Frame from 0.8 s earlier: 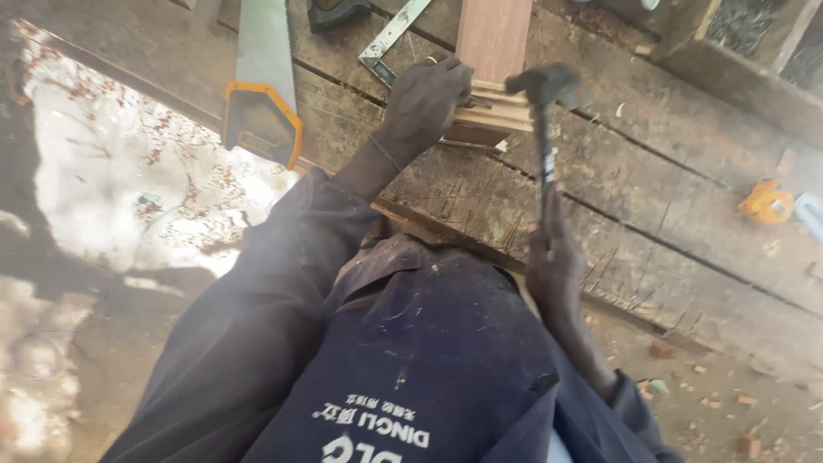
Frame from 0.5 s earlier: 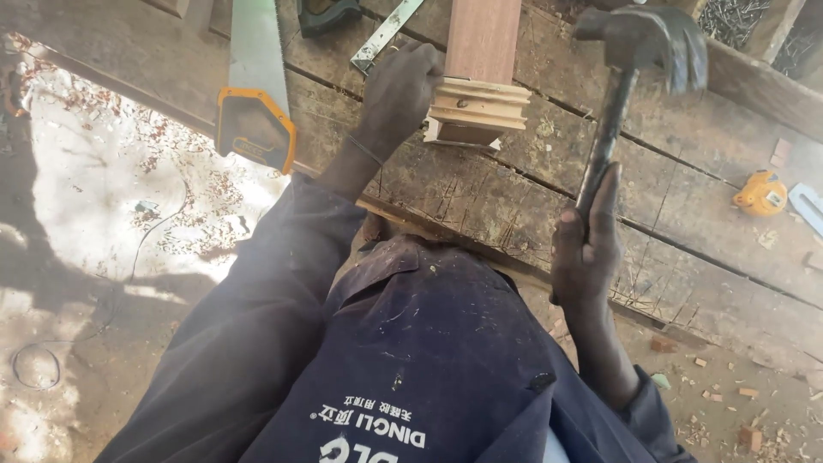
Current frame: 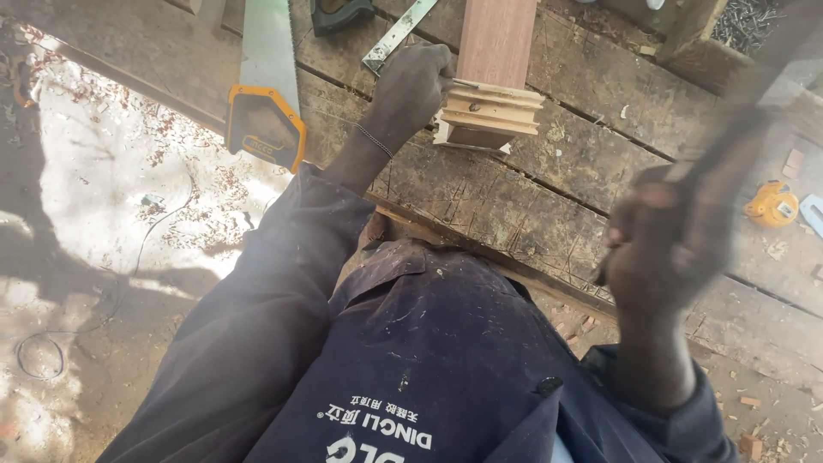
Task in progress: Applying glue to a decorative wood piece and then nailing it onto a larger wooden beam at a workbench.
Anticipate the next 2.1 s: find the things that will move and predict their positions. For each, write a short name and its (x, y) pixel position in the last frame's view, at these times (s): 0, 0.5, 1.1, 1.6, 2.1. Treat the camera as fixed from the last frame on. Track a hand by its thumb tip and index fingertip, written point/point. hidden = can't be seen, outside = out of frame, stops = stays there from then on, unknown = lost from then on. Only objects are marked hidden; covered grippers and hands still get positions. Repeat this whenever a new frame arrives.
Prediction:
claw hammer: (733, 129) (553, 114) (538, 132) (654, 114) (745, 190)
left hand: (440, 77)/(440, 89) (439, 70)/(445, 88) (430, 67)/(442, 86) (475, 74)/(477, 89) (481, 76)/(477, 91)
right hand: (669, 178)/(733, 141) (548, 207)/(575, 160) (542, 213)/(562, 166) (617, 212)/(666, 165) (621, 265)/(609, 279)

